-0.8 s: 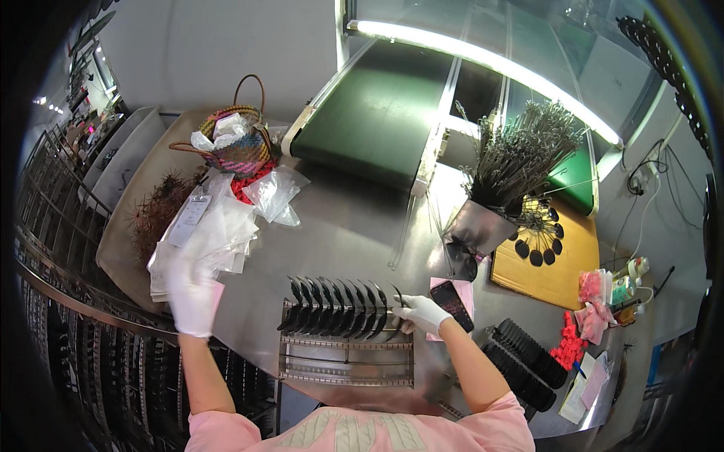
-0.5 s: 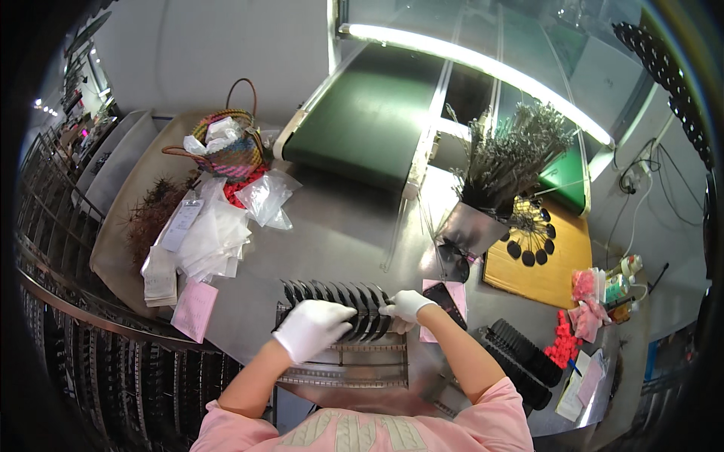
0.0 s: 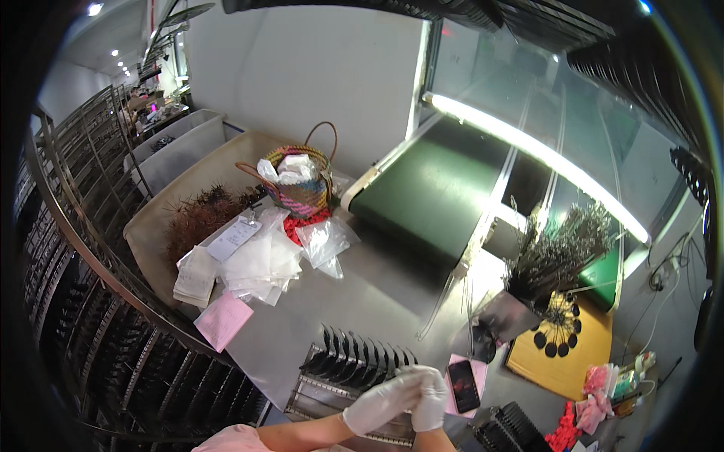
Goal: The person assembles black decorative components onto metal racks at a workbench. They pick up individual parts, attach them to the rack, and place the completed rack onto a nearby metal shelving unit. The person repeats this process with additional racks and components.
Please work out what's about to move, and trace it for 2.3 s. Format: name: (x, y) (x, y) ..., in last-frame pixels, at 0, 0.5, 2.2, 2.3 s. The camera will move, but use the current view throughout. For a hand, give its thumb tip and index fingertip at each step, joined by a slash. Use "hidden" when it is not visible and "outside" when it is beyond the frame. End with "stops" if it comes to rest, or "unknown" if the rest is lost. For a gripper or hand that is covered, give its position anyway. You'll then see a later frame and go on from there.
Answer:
white plastic bag with red print: (290, 169) (291, 168) (291, 153) (290, 148)
left hand: (405, 378)/(426, 380) (300, 184)/(291, 177) (261, 107)/(266, 103) (262, 101)/(267, 96)
right hand: (428, 372)/(418, 365) (531, 385)/(520, 387) (542, 408)/(532, 406) (542, 408)/(532, 406)

